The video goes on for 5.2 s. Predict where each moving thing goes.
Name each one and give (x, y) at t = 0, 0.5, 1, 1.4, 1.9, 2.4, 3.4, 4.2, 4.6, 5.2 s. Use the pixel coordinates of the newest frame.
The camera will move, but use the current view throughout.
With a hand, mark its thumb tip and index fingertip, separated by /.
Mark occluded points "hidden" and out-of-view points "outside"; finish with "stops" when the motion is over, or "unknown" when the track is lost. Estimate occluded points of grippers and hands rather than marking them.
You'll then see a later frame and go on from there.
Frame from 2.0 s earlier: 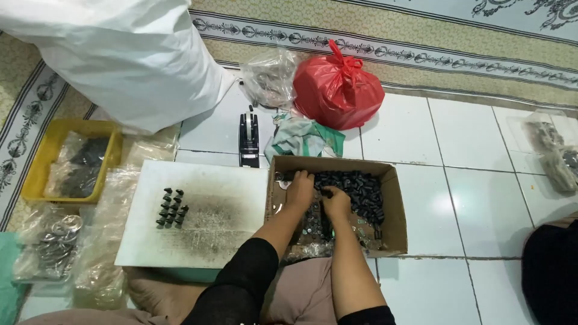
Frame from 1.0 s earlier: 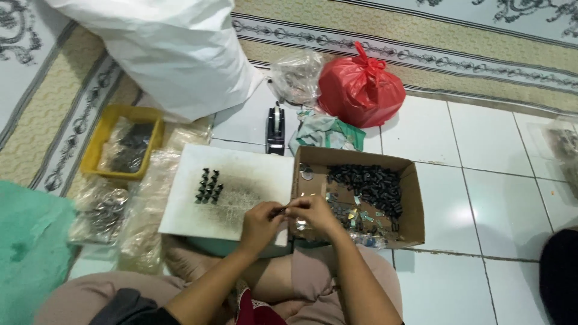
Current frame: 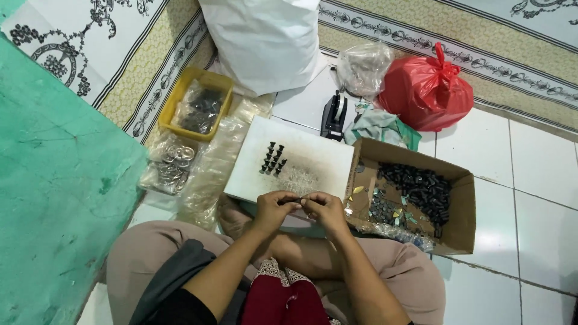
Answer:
small black plastic clip: (300, 200) (301, 198) (301, 194) (300, 195) (301, 200) (301, 200) (302, 172) (288, 156) stops
left hand: (299, 204)/(299, 196) (299, 201)/(299, 193) (300, 200)/(298, 192) (300, 201)/(298, 192) (301, 202)/(300, 195) (300, 201)/(300, 195) (295, 196)/(295, 182) (293, 193)/(294, 182) (297, 195)/(300, 186) (379, 197)/(385, 193)
right hand: (300, 202)/(302, 202) (302, 199)/(303, 199) (303, 194)/(305, 194) (304, 195)/(304, 193) (305, 201)/(305, 198) (304, 204)/(306, 200) (304, 176)/(307, 174) (294, 159)/(293, 152) (356, 184)/(356, 175) (394, 194)/(398, 189)

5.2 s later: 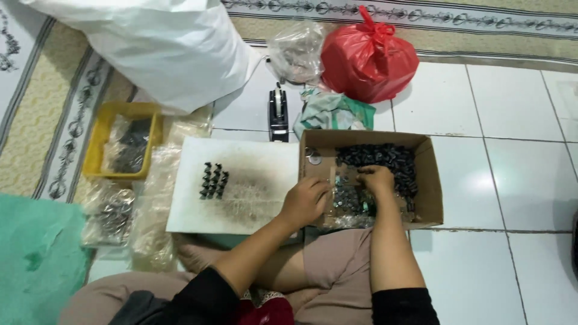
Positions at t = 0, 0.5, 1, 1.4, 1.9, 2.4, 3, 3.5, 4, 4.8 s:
small black plastic clip: hidden hidden hidden hidden (307, 176) (229, 232) (230, 223) (232, 223) (234, 228) (239, 230)
left hand: (326, 193)/(331, 188) (340, 171)/(350, 156) (342, 168)/(347, 158) (345, 165)/(349, 157) (302, 178)/(304, 174) (234, 230)/(234, 223) (242, 224)/(241, 216) (245, 224)/(243, 216) (246, 227)/(243, 219) (248, 229)/(247, 221)
right hand: (355, 178)/(359, 172) (352, 174)/(354, 170) (353, 170)/(355, 168) (354, 164)/(354, 163) (315, 176)/(314, 172) (236, 229)/(237, 224) (240, 217)/(243, 212) (243, 218)/(243, 217) (244, 227)/(243, 225) (248, 227)/(248, 223)

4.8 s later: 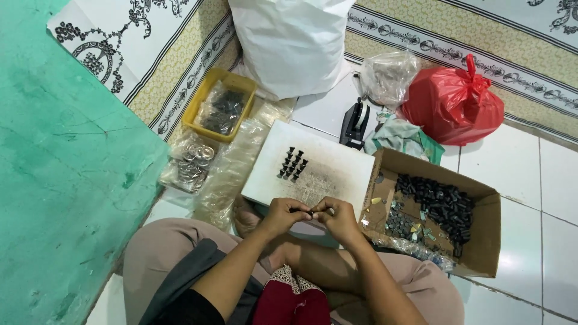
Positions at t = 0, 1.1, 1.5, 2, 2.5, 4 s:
small black plastic clip: (311, 213) (309, 160) (304, 155) stops
left hand: (309, 216)/(310, 209) (313, 202)/(314, 189) (314, 201)/(314, 191) (315, 202)/(316, 193) (323, 207)/(327, 197) (393, 190)/(396, 191)
right hand: (313, 213)/(314, 210) (313, 160)/(314, 156) (308, 157)/(308, 151) (309, 159)/(311, 151) (397, 199)/(398, 189) (412, 199)/(413, 199)

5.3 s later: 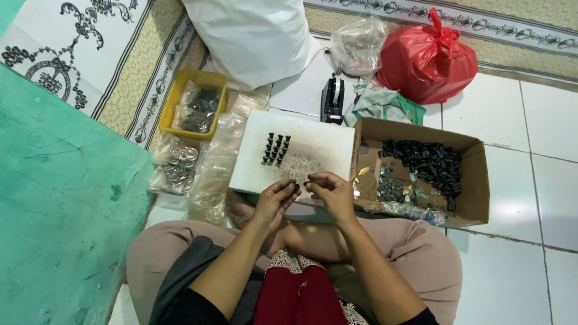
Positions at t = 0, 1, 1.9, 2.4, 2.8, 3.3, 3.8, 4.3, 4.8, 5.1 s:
small black plastic clip: (295, 185) (300, 187) (301, 188) (294, 174) (289, 163) stops
left hand: (293, 186)/(294, 181) (298, 187)/(297, 185) (300, 187)/(299, 185) (292, 181)/(289, 175) (289, 186)/(286, 175) (291, 186)/(288, 175) (346, 205)/(353, 198) (383, 162)/(384, 157) (379, 164)/(381, 163) (383, 164)/(385, 158)
right hand: (306, 186)/(312, 176) (303, 189)/(301, 181) (303, 189)/(304, 185) (298, 175)/(301, 169) (289, 164)/(291, 159) (295, 166)/(296, 157) (407, 178)/(411, 173) (391, 169)/(391, 162) stops

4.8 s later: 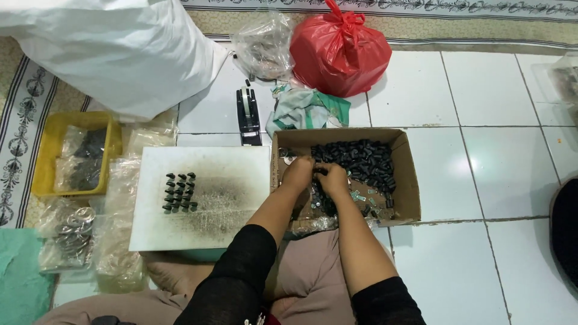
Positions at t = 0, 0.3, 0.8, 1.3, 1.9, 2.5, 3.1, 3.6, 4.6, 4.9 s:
small black plastic clip: hidden hidden (314, 165) (284, 192) (217, 228) (217, 230) (219, 227) (219, 227) (202, 198) (194, 196)
left hand: (308, 170)/(310, 168) (308, 172)/(309, 165) (314, 169)/(311, 162) (280, 198)/(280, 194) (208, 237)/(209, 233) (215, 233)/(216, 231) (213, 232)/(214, 228) (214, 232)/(215, 229) (206, 226)/(203, 214) (208, 225)/(207, 217)
right hand: (319, 173)/(318, 166) (322, 172)/(321, 163) (321, 166)/(322, 164) (289, 193)/(290, 188) (221, 229)/(224, 226) (234, 218)/(236, 215) (224, 226)/(225, 225) (224, 228)/(226, 224) (203, 199)/(204, 194) (195, 197)/(197, 193)

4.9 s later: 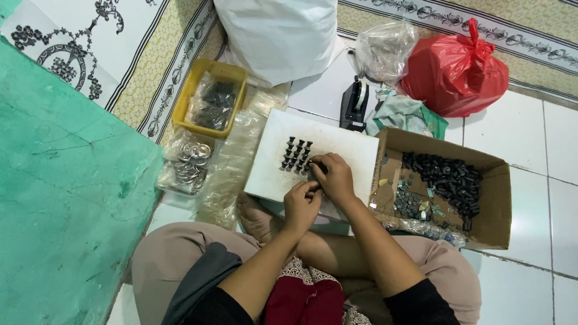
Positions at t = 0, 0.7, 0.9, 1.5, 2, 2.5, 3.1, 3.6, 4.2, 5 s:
small black plastic clip: hidden hidden hidden hidden hidden hidden hidden (406, 166) (405, 175) (336, 212)
left hand: (318, 191)/(317, 184) (320, 193)/(322, 186) (324, 196)/(327, 188) (409, 193)/(411, 189) (406, 171)/(415, 165) (404, 169)/(410, 167) (412, 170)/(413, 159) (405, 170)/(406, 163) (403, 177)/(404, 171) (337, 214)/(337, 211)
right hand: (313, 163)/(314, 160) (340, 174)/(339, 166) (391, 183)/(387, 173) (434, 189)/(436, 183) (416, 180)/(417, 172) (418, 179)/(420, 171) (417, 181)/(417, 175) (417, 180)/(417, 174) (408, 178)/(406, 176) (338, 212)/(338, 211)

